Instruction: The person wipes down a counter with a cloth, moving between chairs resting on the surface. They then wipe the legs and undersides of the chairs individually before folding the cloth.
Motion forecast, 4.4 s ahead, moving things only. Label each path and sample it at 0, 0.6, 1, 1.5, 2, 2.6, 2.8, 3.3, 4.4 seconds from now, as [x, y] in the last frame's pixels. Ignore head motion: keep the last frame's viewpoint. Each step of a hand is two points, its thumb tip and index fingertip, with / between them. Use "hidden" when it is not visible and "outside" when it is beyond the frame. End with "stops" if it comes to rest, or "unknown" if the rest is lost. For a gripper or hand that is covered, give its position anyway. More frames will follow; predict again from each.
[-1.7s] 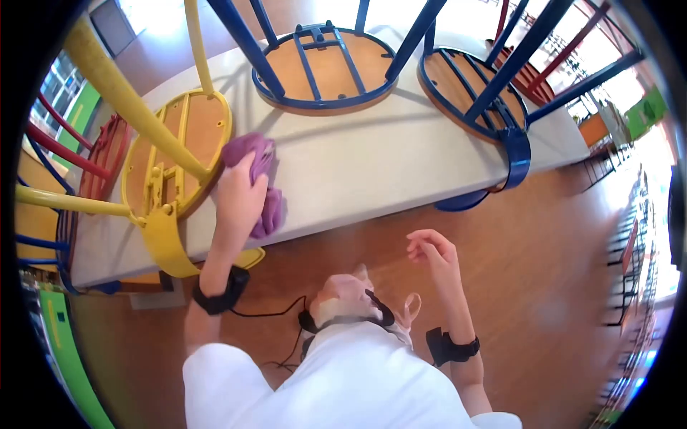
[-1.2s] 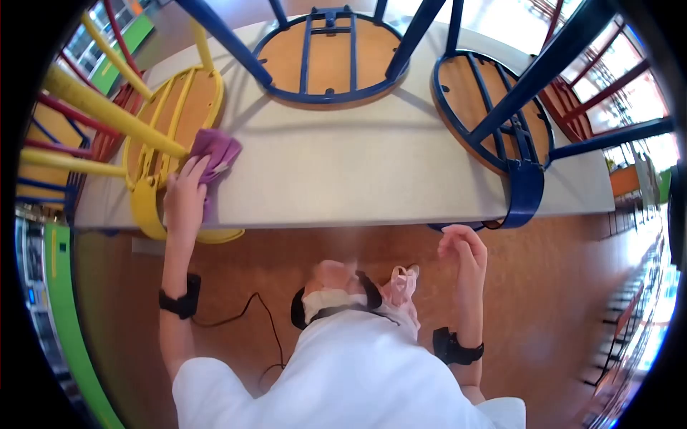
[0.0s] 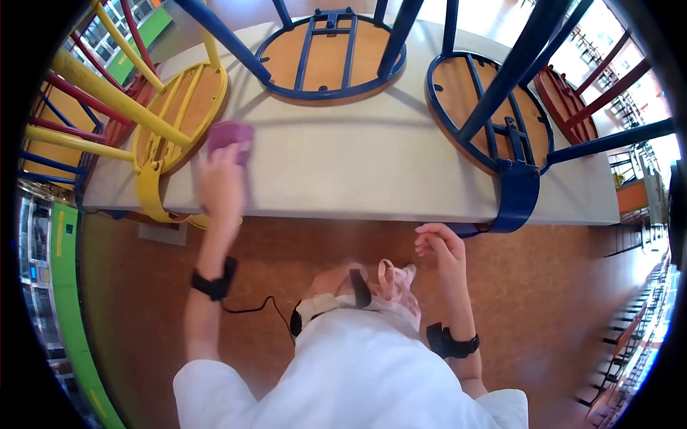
purple cloth: [229, 148] [243, 163] [276, 161] [447, 182] [412, 104] [563, 236] [568, 217] [565, 136] [629, 209]
left hand: [235, 162]/[241, 142] [230, 191]/[237, 168] [272, 186]/[280, 160] [432, 200]/[453, 190] [416, 114]/[420, 107] [560, 237]/[565, 214] [563, 222]/[572, 203] [572, 124]/[566, 117] [627, 214]/[630, 208]
right hand: [432, 233]/[421, 228] [445, 214]/[431, 212] [444, 229]/[431, 226] [496, 276]/[488, 269] [530, 281]/[526, 277] [576, 293]/[574, 289] [588, 297]/[587, 292] [631, 248]/[630, 244] [634, 229]/[632, 227]

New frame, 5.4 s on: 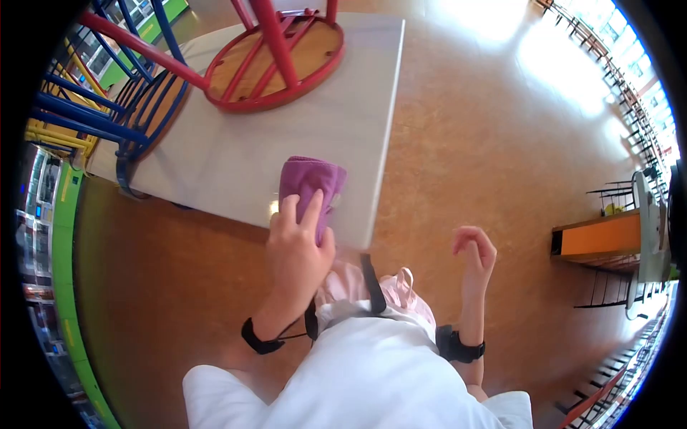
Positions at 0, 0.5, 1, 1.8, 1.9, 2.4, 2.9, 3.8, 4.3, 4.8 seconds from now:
purple cloth: [311, 191] [359, 152] [389, 40] [354, 14] [353, 13] [339, 7] outside [195, 89] [210, 51] [263, 19]
left hand: [315, 225]/[313, 190] [377, 168]/[361, 143] [400, 45]/[386, 34] [349, 6]/[336, 6] [346, 6]/[333, 6] [339, 6]/[327, 7] outside [187, 79]/[181, 91] [220, 46]/[210, 51] [270, 12]/[264, 15]
right hand: [468, 239]/[457, 231] [520, 186]/[511, 182] [513, 75]/[507, 71] outside outside outside outside [239, 20]/[241, 22] [201, 32]/[203, 32] [184, 41]/[187, 41]

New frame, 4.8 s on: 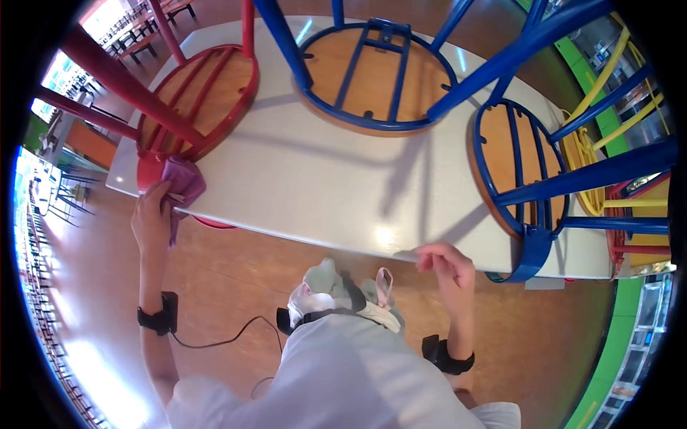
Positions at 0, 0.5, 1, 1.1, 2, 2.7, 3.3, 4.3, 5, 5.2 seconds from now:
purple cloth: [180, 186] [278, 98] [268, 170] [286, 169] [492, 106] [465, 219] [452, 215] [261, 148] [177, 185] [212, 179]
left hand: [168, 199]/[171, 180] [277, 74]/[279, 72] [262, 177]/[268, 155] [290, 187]/[296, 165] [504, 73]/[505, 66] [448, 222]/[459, 203] [447, 250]/[462, 228] [258, 148]/[265, 132] [166, 204]/[172, 184] [202, 183]/[210, 161]
right hand: [434, 253]/[421, 248] [471, 258]/[459, 254] [456, 255]/[447, 251] [464, 250]/[456, 247] [535, 302]/[531, 300] [517, 290]/[509, 292] [514, 301]/[509, 301] [448, 246]/[435, 245] [415, 216]/[406, 208] [416, 218]/[409, 211]

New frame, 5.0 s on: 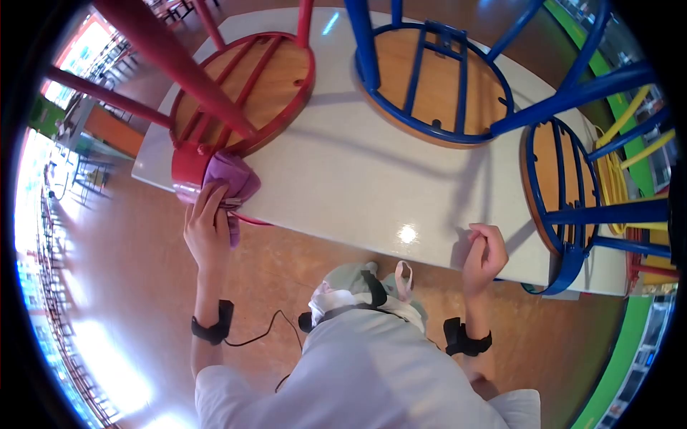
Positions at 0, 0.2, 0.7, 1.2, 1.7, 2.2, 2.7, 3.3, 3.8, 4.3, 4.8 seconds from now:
purple cloth: [229, 186] [274, 182] [464, 199] [541, 315] [575, 337] [613, 257] [610, 208] [609, 269] [604, 237] [609, 255] [621, 277]
left hand: [215, 206]/[223, 184] [263, 187]/[272, 162] [463, 197]/[474, 180] [540, 308]/[551, 295] [567, 359]/[585, 349] [595, 252]/[600, 243] [592, 246]/[592, 235] [589, 248]/[592, 238] [586, 244]/[589, 234] stops
right hand: [481, 234]/[474, 226] [482, 235]/[477, 229] [503, 287]/[502, 281] [553, 334]/[553, 327] [564, 350]/[562, 338] [616, 259]/[621, 242] [609, 212]/[611, 201] [611, 277]/[613, 265] [606, 247]/[605, 237] [606, 268]/[608, 255] [622, 283]/[625, 272]

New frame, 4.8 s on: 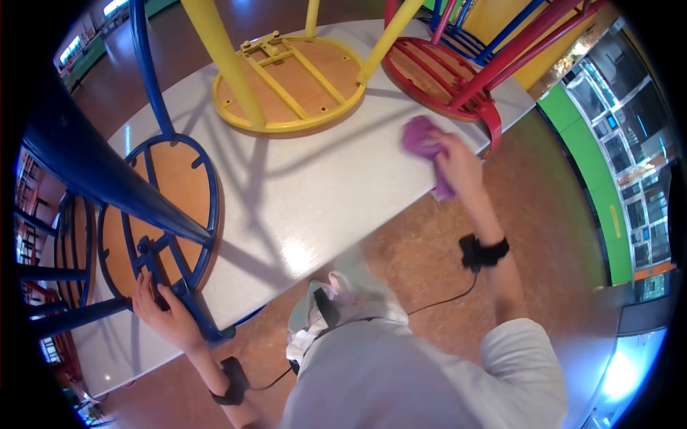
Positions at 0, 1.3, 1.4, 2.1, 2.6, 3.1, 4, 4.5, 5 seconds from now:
purple cloth: [427, 147] [390, 119] [386, 161] [264, 241] [398, 134] [308, 210] [383, 174] [538, 173] [496, 90]
left hand: [158, 285]/[149, 273] [155, 289]/[144, 277] [155, 286]/[143, 275] [156, 289]/[145, 276] [154, 287]/[143, 278] [156, 289]/[147, 277] [185, 301]/[178, 284] [483, 154]/[489, 144] [503, 113]/[495, 90]
right hand: [438, 153]/[425, 134] [396, 123]/[389, 112] [413, 160]/[400, 146] [308, 241]/[284, 228] [402, 151]/[399, 135] [336, 208]/[318, 191] [407, 180]/[400, 173] [545, 170]/[540, 161] [502, 94]/[497, 86]

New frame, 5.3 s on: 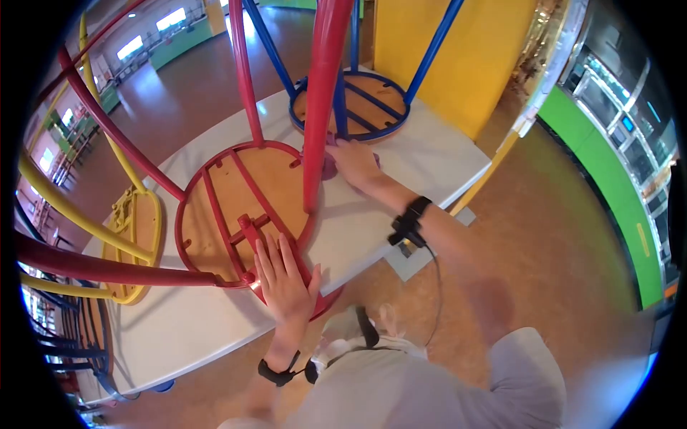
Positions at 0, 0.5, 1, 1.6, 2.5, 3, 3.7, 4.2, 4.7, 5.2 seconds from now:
purple cloth: [333, 159] [400, 188] [406, 210] [455, 171] [463, 108] hidden [283, 20] [292, 210] [286, 168] [371, 225]
left hand: [313, 263]/[282, 233] [318, 256]/[280, 229] [314, 251]/[282, 229] [310, 254]/[281, 236] [312, 259]/[281, 246] [312, 263]/[281, 249] [310, 268]/[281, 250] [289, 265]/[279, 248] [288, 265]/[278, 248] [299, 269]/[289, 248]
right hand: [340, 155]/[334, 152] [418, 187]/[409, 179] [427, 194]/[421, 194] [475, 179]/[466, 168] [480, 103]/[459, 91] unknown

